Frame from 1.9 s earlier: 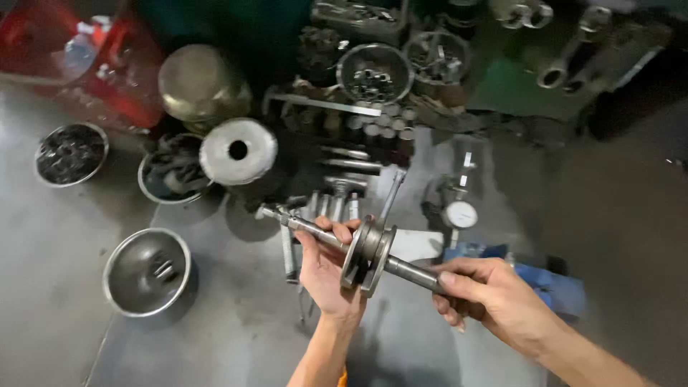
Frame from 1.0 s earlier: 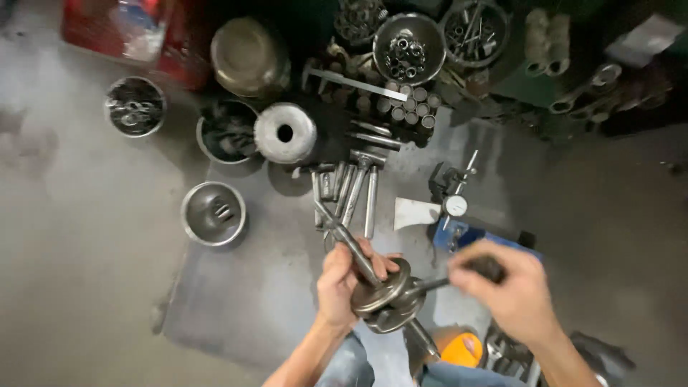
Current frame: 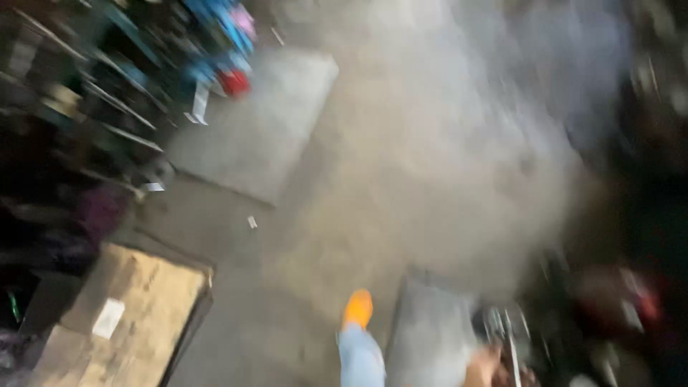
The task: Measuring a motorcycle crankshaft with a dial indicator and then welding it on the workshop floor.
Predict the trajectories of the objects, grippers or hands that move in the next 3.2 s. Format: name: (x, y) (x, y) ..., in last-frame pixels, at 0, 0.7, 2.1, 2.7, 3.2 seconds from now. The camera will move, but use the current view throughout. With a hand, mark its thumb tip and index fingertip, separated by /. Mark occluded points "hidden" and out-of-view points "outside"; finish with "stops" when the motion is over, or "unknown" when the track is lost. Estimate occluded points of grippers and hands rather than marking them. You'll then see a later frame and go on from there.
steel motorcycle crankshaft: (516, 371) (496, 259) (480, 194) (510, 200) (517, 204)
blue welding electrode holder with cable: hidden hidden (609, 260) (609, 260) (611, 276)
left hand: (481, 311)/(497, 322) (474, 260)/(481, 265) (478, 193)/(473, 196) (505, 199)/(504, 202) (515, 202)/(508, 200)
right hand: (525, 358)/(523, 359) (556, 282)/(554, 279) (539, 229)/(532, 227) (563, 294)/(549, 296) (577, 285)/(576, 292)

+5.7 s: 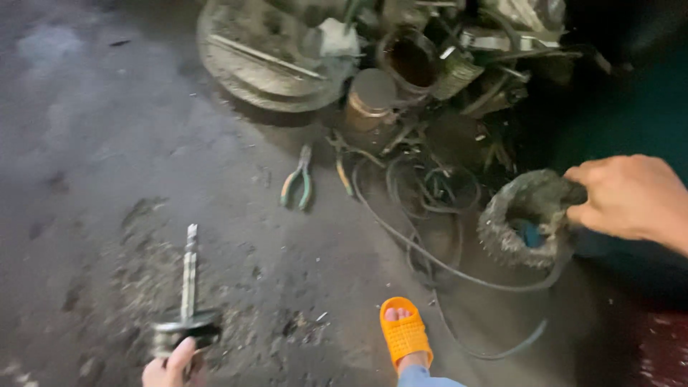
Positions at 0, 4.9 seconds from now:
steel motorcycle crankshaft: (186, 333) (133, 207)
spatter-crusted metal grounding ring with cable: (529, 218) (183, 129)
left hand: (183, 346)/(192, 356) (147, 229)/(132, 209)
right hand: (579, 211)/(582, 189) outside

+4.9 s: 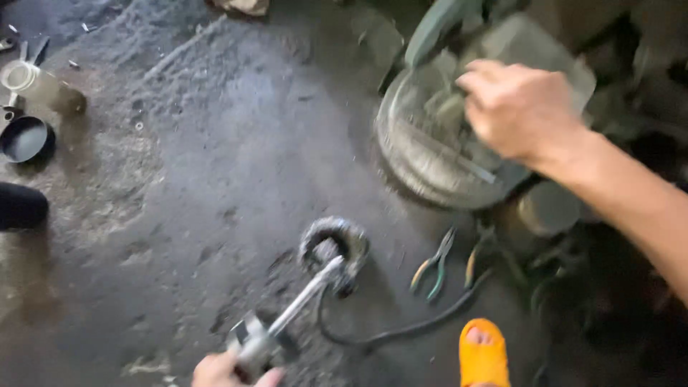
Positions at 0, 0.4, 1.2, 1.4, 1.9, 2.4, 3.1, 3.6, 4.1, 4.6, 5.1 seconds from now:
steel motorcycle crankshaft: (261, 344) (293, 283) (272, 258) (267, 252) (256, 238) (249, 267) (253, 271) (260, 282) (247, 285) (253, 285) (257, 283)
blue welding electrode holder with cable: hidden hidden outside outside (562, 364) (374, 311) (355, 315) (354, 309) (361, 309) (356, 307) (435, 288)
left hand: (271, 379)/(260, 345) (297, 307)/(287, 306) unknown
right hand: (473, 97)/(465, 74) (498, 327)/(496, 300) outside outside (543, 356)/(547, 359) (361, 335)/(375, 334) (351, 335)/(364, 335) (350, 334)/(367, 325) (357, 333)/(369, 321) (348, 330)/(362, 317) (407, 316)/(420, 324)

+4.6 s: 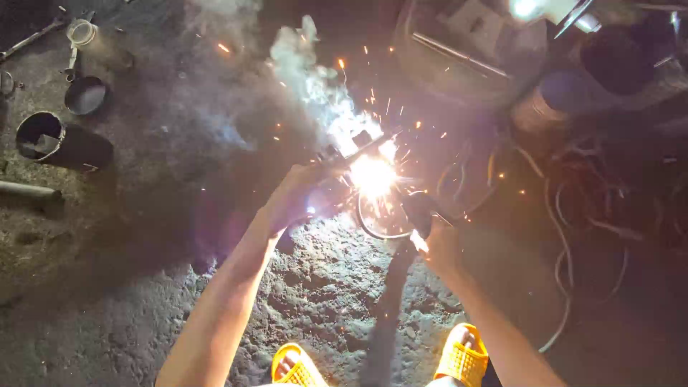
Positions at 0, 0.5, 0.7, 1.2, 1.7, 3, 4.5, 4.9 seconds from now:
blue welding electrode holder with cable: (419, 213) (508, 168) (469, 186) (452, 189) (448, 188) (446, 185) stops
left hand: (331, 186)/(330, 187) (353, 198)/(319, 194) (348, 192)/(334, 180) (345, 189)/(336, 182) (346, 190)/(340, 179) (353, 192)/(326, 194) (356, 193)/(327, 194) (354, 193)/(322, 200)
right hand: (413, 234)/(426, 222) (480, 198)/(493, 207) (459, 207)/(471, 203) (445, 210)/(455, 206) (442, 211)/(449, 209) (439, 204)/(451, 215) (438, 202)/(448, 214) (435, 204)/(443, 208)

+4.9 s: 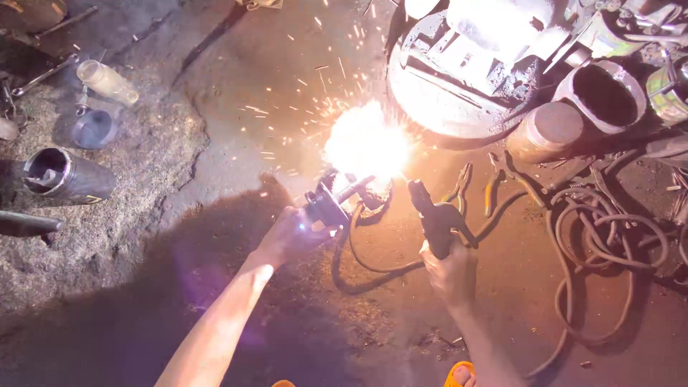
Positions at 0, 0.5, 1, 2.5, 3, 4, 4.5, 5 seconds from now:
left hand: (341, 235)/(311, 240) (332, 218)/(306, 235) (335, 221)/(310, 236) (324, 224)/(315, 223) (324, 209)/(311, 239) (322, 224)/(306, 230) (330, 210)/(306, 238) (325, 206)/(304, 237)

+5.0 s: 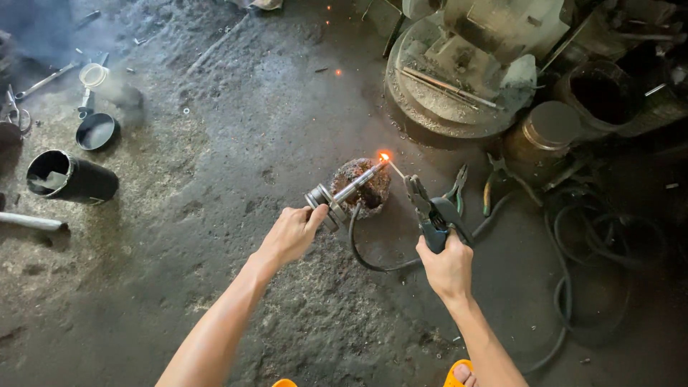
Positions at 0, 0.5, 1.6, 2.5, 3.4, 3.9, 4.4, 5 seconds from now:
left hand: (325, 205)/(305, 238) (324, 228)/(309, 230) (326, 208)/(314, 230) (325, 205)/(303, 238) (335, 217)/(300, 240) (328, 206)/(304, 236) stops
right hand: (423, 236)/(434, 246) (422, 235)/(434, 235) (420, 233)/(438, 223) (417, 231)/(429, 240) (418, 232)/(427, 243) (416, 232)/(429, 241) stops

